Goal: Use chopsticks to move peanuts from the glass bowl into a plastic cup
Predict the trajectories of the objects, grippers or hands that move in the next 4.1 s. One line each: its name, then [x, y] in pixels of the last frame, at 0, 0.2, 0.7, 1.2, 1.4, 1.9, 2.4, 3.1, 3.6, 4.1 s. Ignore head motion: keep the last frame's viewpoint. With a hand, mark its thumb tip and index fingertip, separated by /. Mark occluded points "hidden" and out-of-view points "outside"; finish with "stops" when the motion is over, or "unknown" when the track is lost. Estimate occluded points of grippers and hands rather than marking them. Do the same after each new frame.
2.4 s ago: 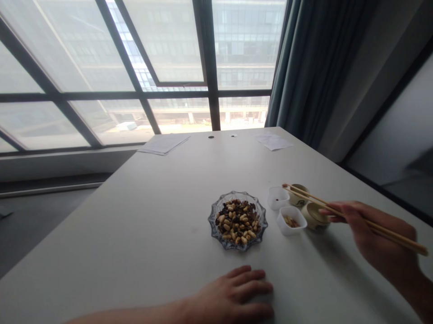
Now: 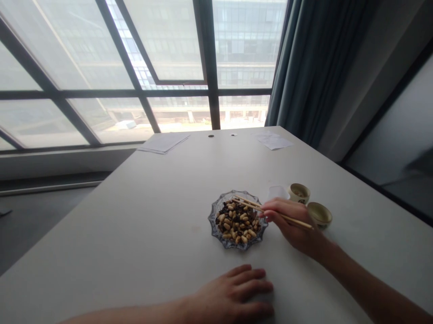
pair of wooden chopsticks: [273, 212] [265, 213] [273, 218] [357, 220] [359, 218] [284, 215] [257, 213] [257, 213] [308, 216] [371, 215]
peanut: hidden hidden [236, 198] [291, 185] hidden hidden hidden hidden hidden hidden
peanut: hidden hidden hidden hidden hidden hidden hidden hidden [250, 187] [302, 181]
right hand: [266, 214]/[260, 215] [256, 213]/[253, 216] [265, 218]/[259, 221] [347, 209]/[335, 204] [351, 208]/[340, 205] [277, 215]/[270, 217] [250, 215]/[249, 219] [250, 213]/[251, 221] [296, 210]/[287, 214] [358, 204]/[346, 202]

